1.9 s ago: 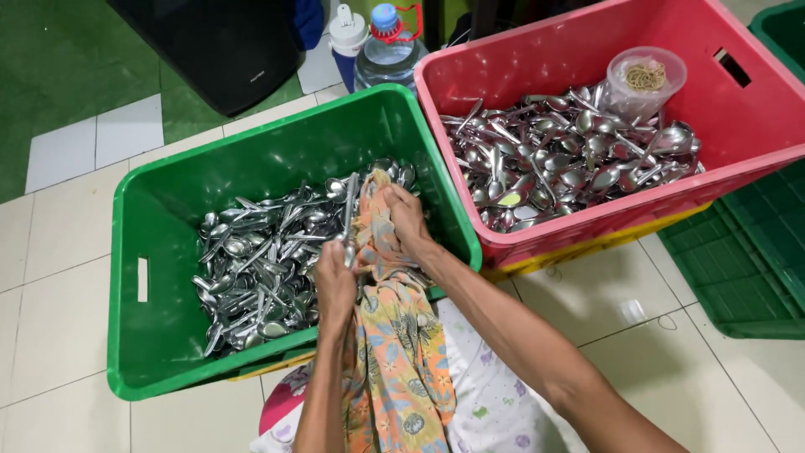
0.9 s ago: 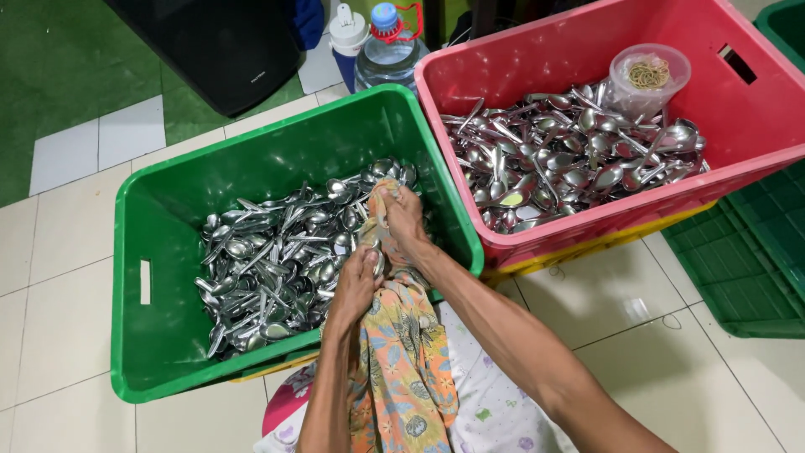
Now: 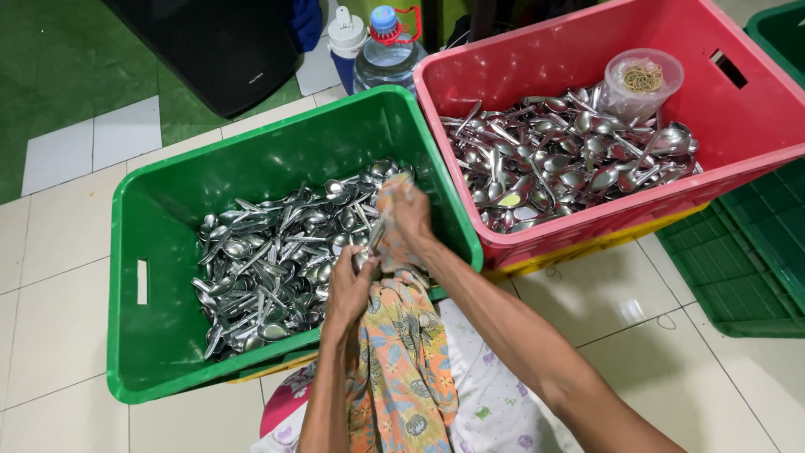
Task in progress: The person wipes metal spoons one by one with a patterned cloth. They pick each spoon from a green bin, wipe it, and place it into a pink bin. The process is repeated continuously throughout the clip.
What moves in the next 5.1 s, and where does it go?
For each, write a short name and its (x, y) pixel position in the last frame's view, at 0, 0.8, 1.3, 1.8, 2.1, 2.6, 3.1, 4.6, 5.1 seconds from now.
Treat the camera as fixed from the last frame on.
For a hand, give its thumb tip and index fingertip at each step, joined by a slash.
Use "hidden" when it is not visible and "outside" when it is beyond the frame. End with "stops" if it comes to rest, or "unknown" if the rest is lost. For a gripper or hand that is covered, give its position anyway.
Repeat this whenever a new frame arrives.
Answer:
metal spoon: (374, 239) (365, 246) (348, 205) (331, 192) (323, 200) (280, 237) (298, 228) (342, 235) (291, 236)
left hand: (371, 260)/(368, 254) (374, 263)/(359, 234) (373, 255)/(360, 247) (355, 248)/(365, 247) (346, 240)/(356, 237) (299, 242)/(308, 233) (314, 242)/(326, 226) (333, 264)/(335, 274) (288, 266)/(290, 257)
right hand: (393, 183)/(385, 192) (359, 220)/(363, 219) (349, 224)/(350, 229) (347, 227)/(356, 238) (343, 231)/(353, 243) (342, 248)/(353, 263) (345, 260)/(332, 254) (365, 215)/(366, 221) (371, 216)/(366, 220)

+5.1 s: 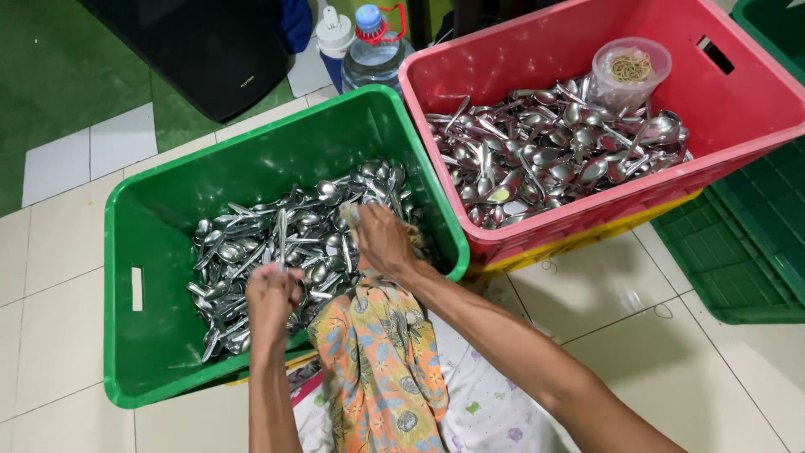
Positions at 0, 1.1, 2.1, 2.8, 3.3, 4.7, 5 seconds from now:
orange patterned cloth: (381, 340) (380, 323) (378, 326) (384, 340) (388, 336) (395, 326) (395, 322)
metal spoon: hidden hidden hidden (325, 252) (327, 253) (365, 248) (371, 248)
left hand: (279, 271)/(282, 262) (306, 274)/(292, 269) (263, 235)/(261, 237) (314, 251)/(317, 240) (306, 249)/(320, 241) (354, 255)/(364, 261) (359, 263)/(369, 264)
right hand: (362, 219)/(357, 223) (353, 233)/(349, 236) (350, 234)/(348, 236) (365, 219)/(362, 211) (351, 212)/(348, 202) (374, 204)/(377, 210) (395, 184)/(394, 191)

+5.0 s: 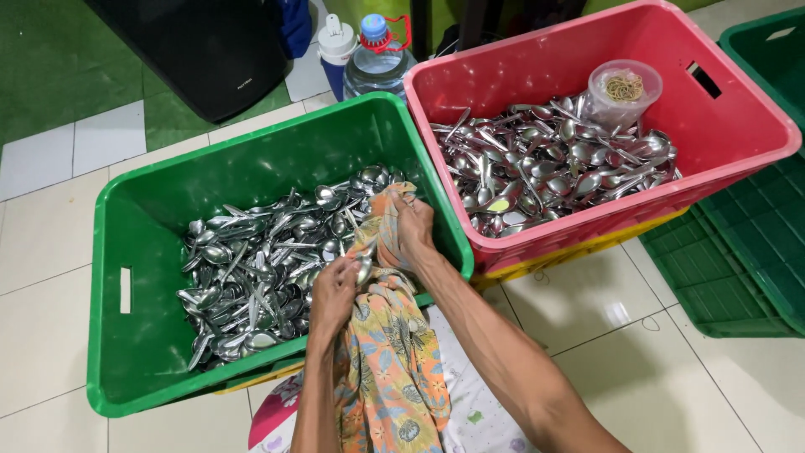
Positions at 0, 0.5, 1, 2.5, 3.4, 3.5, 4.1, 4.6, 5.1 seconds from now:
metal spoon: (369, 254) (296, 246) (349, 194) (292, 244) (340, 246) (342, 243) (338, 238) (342, 242) (333, 231)
left hand: (357, 269)/(367, 270) (290, 243)/(299, 247) (367, 274)/(364, 291) (300, 254)/(306, 250) (339, 261)/(356, 276) (342, 260)/(359, 275) (330, 264)/(349, 263) (347, 262)/(354, 269) (332, 268)/(340, 269)
right hand: (395, 192)/(393, 199) (341, 261)/(341, 272) (365, 215)/(366, 227) (359, 234)/(352, 225) (352, 226)/(351, 226) (359, 215)/(359, 218) (356, 213)/(353, 204) (355, 217)/(353, 215) (332, 244)/(318, 235)

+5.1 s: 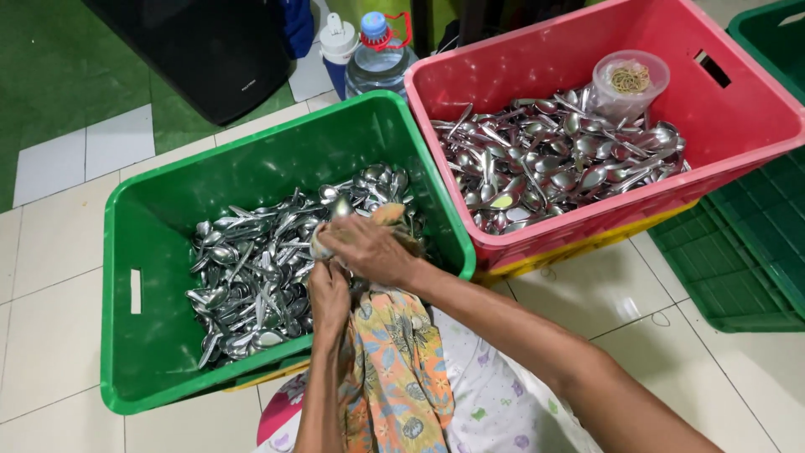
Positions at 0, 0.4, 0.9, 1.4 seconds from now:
right hand: (335, 244)/(321, 236) (341, 223)/(333, 217) (374, 199)/(365, 193) (344, 219)/(343, 218)

